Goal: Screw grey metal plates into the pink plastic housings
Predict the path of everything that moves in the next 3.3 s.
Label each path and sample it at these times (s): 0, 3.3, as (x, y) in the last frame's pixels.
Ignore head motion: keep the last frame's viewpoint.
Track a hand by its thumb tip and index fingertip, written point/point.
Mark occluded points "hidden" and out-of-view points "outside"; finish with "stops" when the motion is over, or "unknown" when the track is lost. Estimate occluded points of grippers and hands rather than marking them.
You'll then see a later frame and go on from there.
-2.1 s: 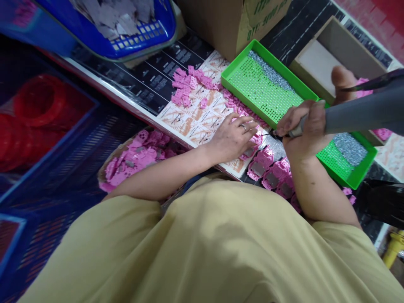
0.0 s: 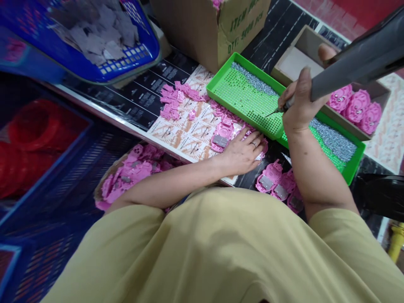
grey electric screwdriver: (344, 74) (378, 142)
right hand: (303, 63)/(289, 84) outside/(336, 125)

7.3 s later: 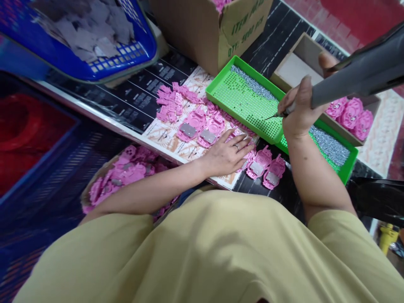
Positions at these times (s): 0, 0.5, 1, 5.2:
grey electric screwdriver: (341, 82) (332, 76) hidden (351, 149)
pink housing with grey plate: (246, 155) (246, 153) (243, 151) (228, 145)
left hand: (245, 159)/(253, 147) (244, 158)/(252, 148) (244, 157)/(250, 150) (260, 178)/(263, 159)
right hand: (302, 76)/(284, 94) (298, 70)/(290, 81) unknown

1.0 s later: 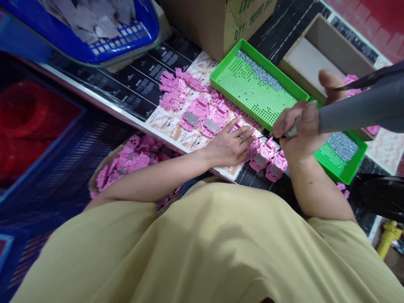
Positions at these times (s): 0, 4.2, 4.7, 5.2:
grey electric screwdriver: hidden (365, 139) (402, 124) (386, 76)
pink housing with grey plate: (247, 141) (232, 133) stops
pink housing with grey plate: (263, 155) (265, 158) (266, 159) (244, 144)
left hand: (248, 149)/(254, 142) (263, 171)/(267, 152) (266, 173)/(269, 152) (279, 181)/(286, 156)

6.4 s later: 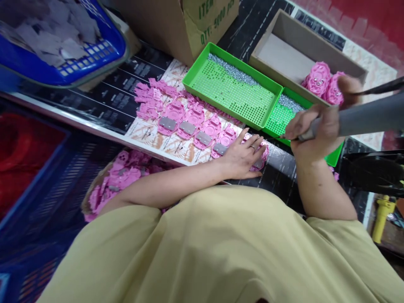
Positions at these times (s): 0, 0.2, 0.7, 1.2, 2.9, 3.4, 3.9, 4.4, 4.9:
grey electric screwdriver: (357, 120) (355, 130) (335, 125) (345, 51) hidden hidden (359, 224) stops
pink housing with grey plate: (170, 118) (170, 118) (170, 118) (170, 118) (170, 118) (179, 125) (171, 117) (171, 117) (179, 120)
pink housing with grey plate: (259, 157) (260, 156) (260, 155) (260, 156) (261, 153) (256, 157) (256, 157) (259, 157) (240, 146)
left hand: (262, 173)/(264, 146) (262, 172)/(263, 146) (262, 173)/(264, 146) (262, 174)/(264, 146) (261, 170)/(263, 147) (200, 129)/(197, 109) (174, 127)/(168, 113) (165, 127)/(170, 117) (188, 124)/(178, 102)
right hand: (334, 101)/(338, 82) (314, 122)/(318, 112) (283, 124)/(294, 113) (313, 44)/(300, 53) unknown

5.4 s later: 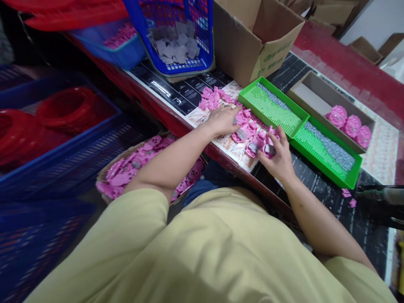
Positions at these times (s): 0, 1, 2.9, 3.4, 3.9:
right hand: (258, 152)/(264, 134) (237, 151)/(252, 122) (209, 186)/(204, 177) (212, 186)/(208, 178) (213, 188)/(210, 181)

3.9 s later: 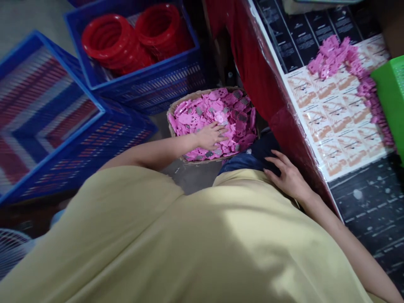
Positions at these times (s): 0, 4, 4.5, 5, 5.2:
stack of pink housings: hidden outside (373, 203) (373, 202) (359, 196)
pink housing with metal contacts: hidden outside (380, 209) (383, 210) outside
left hand: (217, 147)/(226, 140) outside/(389, 140) (361, 184)/(381, 169) (361, 184)/(371, 180) (360, 180)/(366, 180)
right hand: (266, 170)/(263, 160) outside/(388, 167) (379, 202)/(367, 169) (399, 205)/(382, 191) outside

